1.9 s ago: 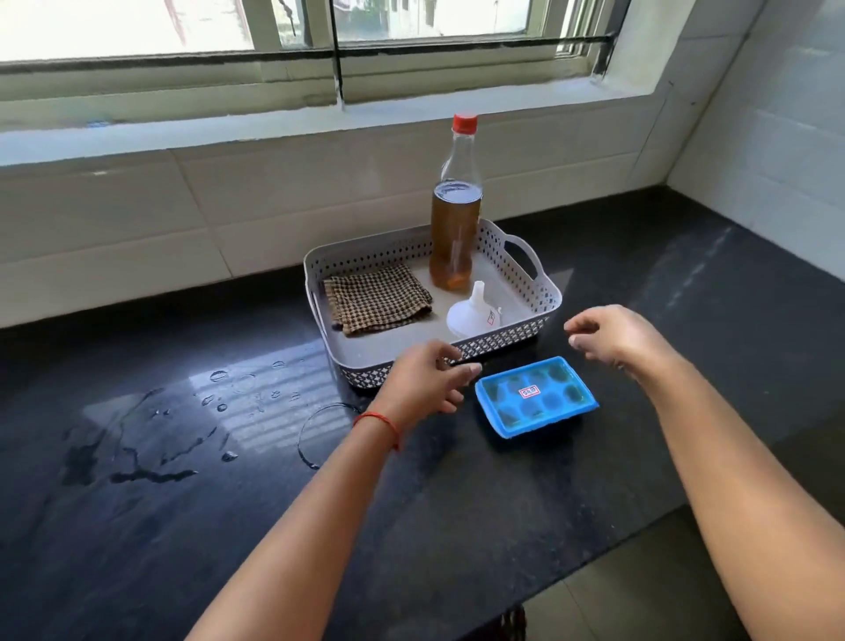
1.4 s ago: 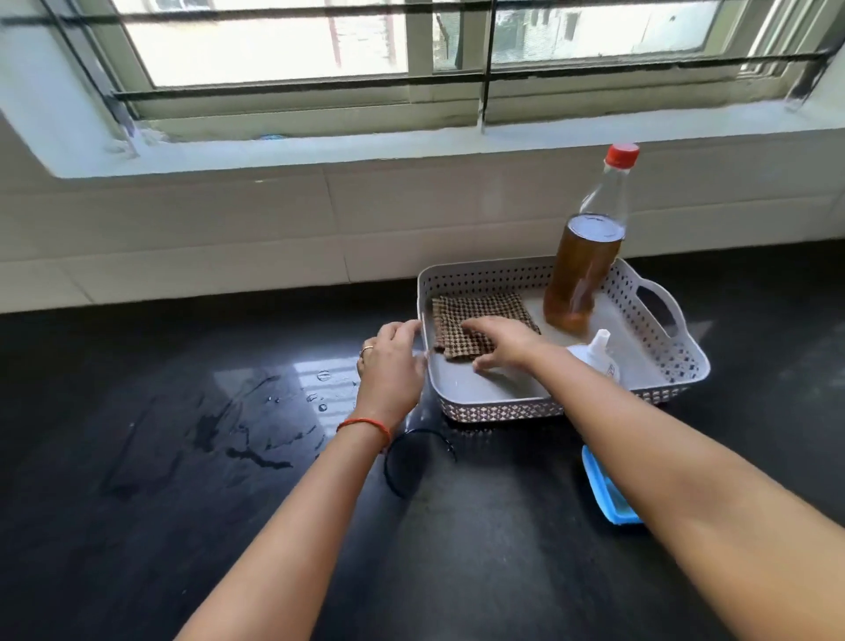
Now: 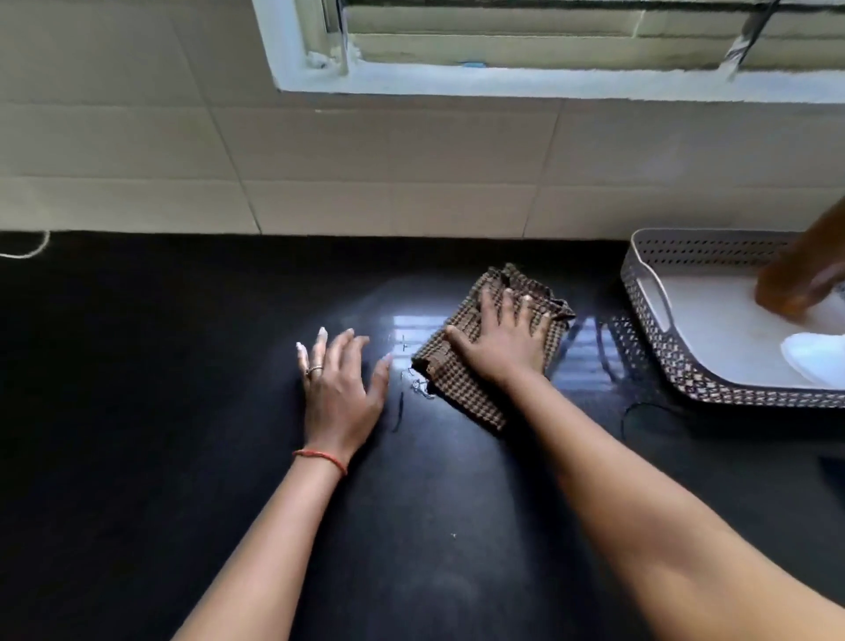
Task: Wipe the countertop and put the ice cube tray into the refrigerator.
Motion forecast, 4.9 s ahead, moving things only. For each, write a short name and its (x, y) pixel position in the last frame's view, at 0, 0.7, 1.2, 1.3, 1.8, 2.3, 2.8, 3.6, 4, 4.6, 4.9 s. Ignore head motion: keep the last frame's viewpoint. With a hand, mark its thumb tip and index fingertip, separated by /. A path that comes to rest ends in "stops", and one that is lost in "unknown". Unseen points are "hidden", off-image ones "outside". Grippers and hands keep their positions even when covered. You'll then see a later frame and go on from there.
brown checkered cloth: (491, 346) (388, 386) (588, 391) (611, 466) (411, 445) (632, 519) (564, 607) (388, 414) (442, 631) (805, 605) outside
left hand: (384, 360)/(363, 349) (318, 332)/(327, 327) (399, 363)/(385, 356) (394, 363)/(384, 354) (360, 355)/(370, 353) (517, 415)/(511, 410) (562, 437)/(548, 422) (340, 471)/(343, 449) (300, 465)/(314, 451) (620, 459)/(611, 456) (723, 481)/(713, 476)
right hand: (447, 327)/(488, 289) (358, 387)/(341, 345) (561, 371)/(570, 331) (587, 443)/(594, 382) (379, 435)/(389, 377) (603, 506)/(587, 434) outside/(521, 566) (354, 418)/(349, 368) outside/(370, 604) (775, 578)/(729, 482) outside/(771, 585)

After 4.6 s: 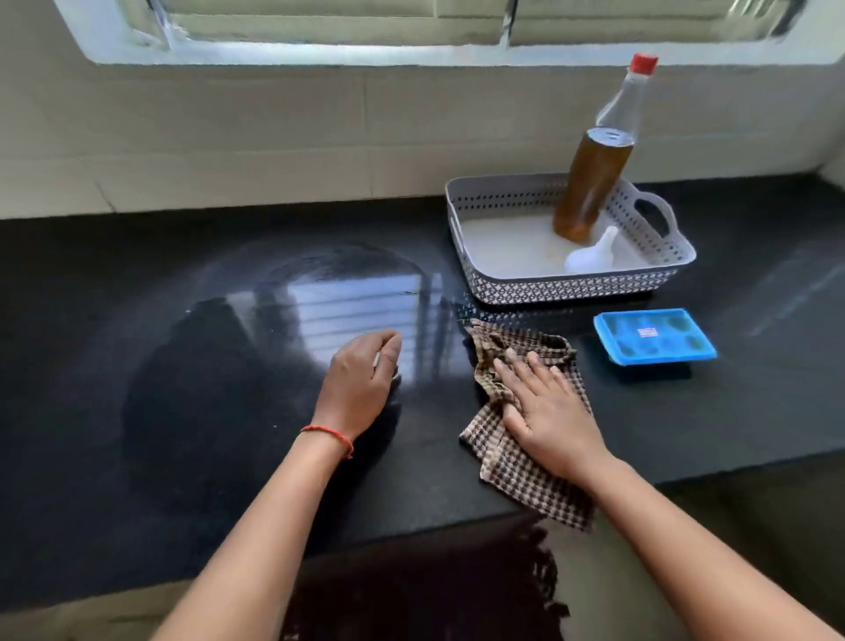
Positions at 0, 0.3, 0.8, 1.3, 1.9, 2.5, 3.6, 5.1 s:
blue lidded ice cube tray: (654, 336) (654, 336) (654, 336) (654, 336) (654, 336) (654, 336) (707, 368) outside
brown checkered cloth: (528, 420) (550, 460) (417, 329) (428, 303) (512, 168) (510, 230) (520, 223) hidden
left hand: (395, 339)/(399, 343) (472, 343)/(475, 346) (380, 243)/(446, 307) (403, 231)/(424, 281) (501, 161)/(490, 157) (484, 200)/(477, 188) (650, 334)/(657, 345) outside
right hand: (510, 407)/(499, 355) (531, 482)/(510, 414) (404, 296)/(401, 267) (465, 254)/(479, 229) (550, 146)/(549, 140) (521, 198)/(533, 188) (777, 394)/(761, 382) unknown

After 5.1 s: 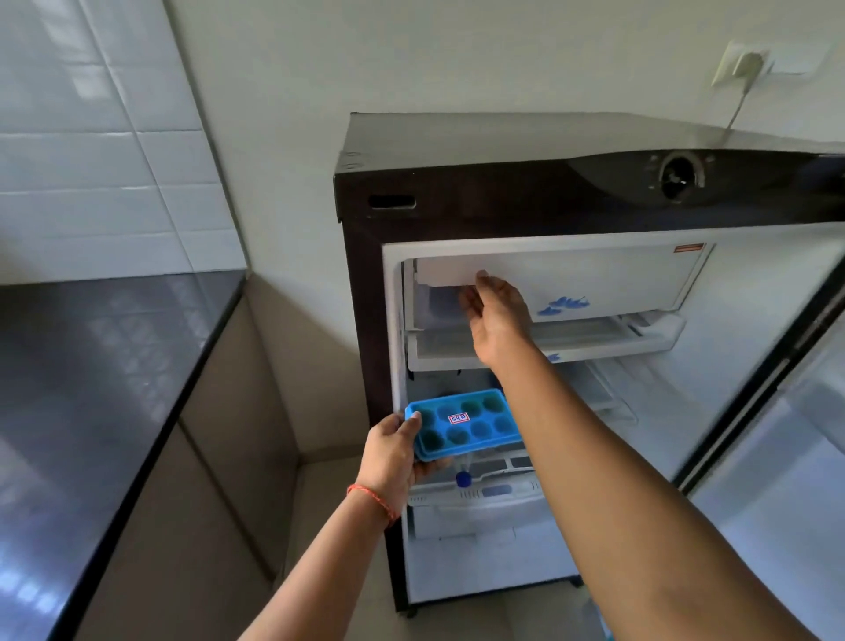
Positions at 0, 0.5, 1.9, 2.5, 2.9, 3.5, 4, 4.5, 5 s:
blue lidded ice cube tray: (463, 423) (481, 475) (520, 285) (525, 270) (525, 270) (525, 270) hidden hidden hidden
white freezer compartment door: (561, 284) (647, 345) (739, 332) (739, 332) (739, 332) (591, 319) (573, 283) (562, 288) (562, 288)
dark refrigerator door with white shelves: (786, 482) (786, 482) (786, 482) (786, 482) (786, 482) (786, 482) (786, 482) (786, 482) outside
left hand: (420, 414)/(433, 415) (434, 453)/(447, 458) (491, 270)/(480, 277) (515, 304)/(507, 287) (607, 323)/(597, 292) (504, 210)/(523, 135) (476, 219)/(522, 133) (532, 245)/(531, 171) (555, 395)/(554, 345)
right hand: (474, 275)/(479, 274) (636, 395)/(641, 396) (552, 285)/(551, 280) (595, 327)/(596, 310) (730, 390)/(699, 354) (578, 345)/(561, 286) (469, 287)/(474, 252) outside outside

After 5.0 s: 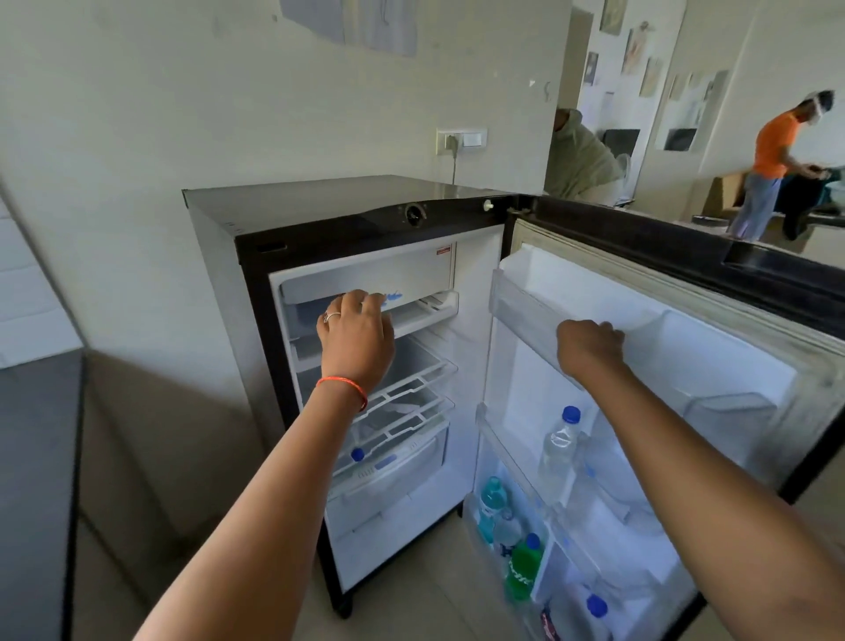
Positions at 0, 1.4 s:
dark refrigerator door with white shelves: (634, 423) (446, 351)
left hand: (382, 313)/(377, 296) (258, 247)/(239, 229)
right hand: (577, 353)/(575, 340) (297, 263)/(275, 218)

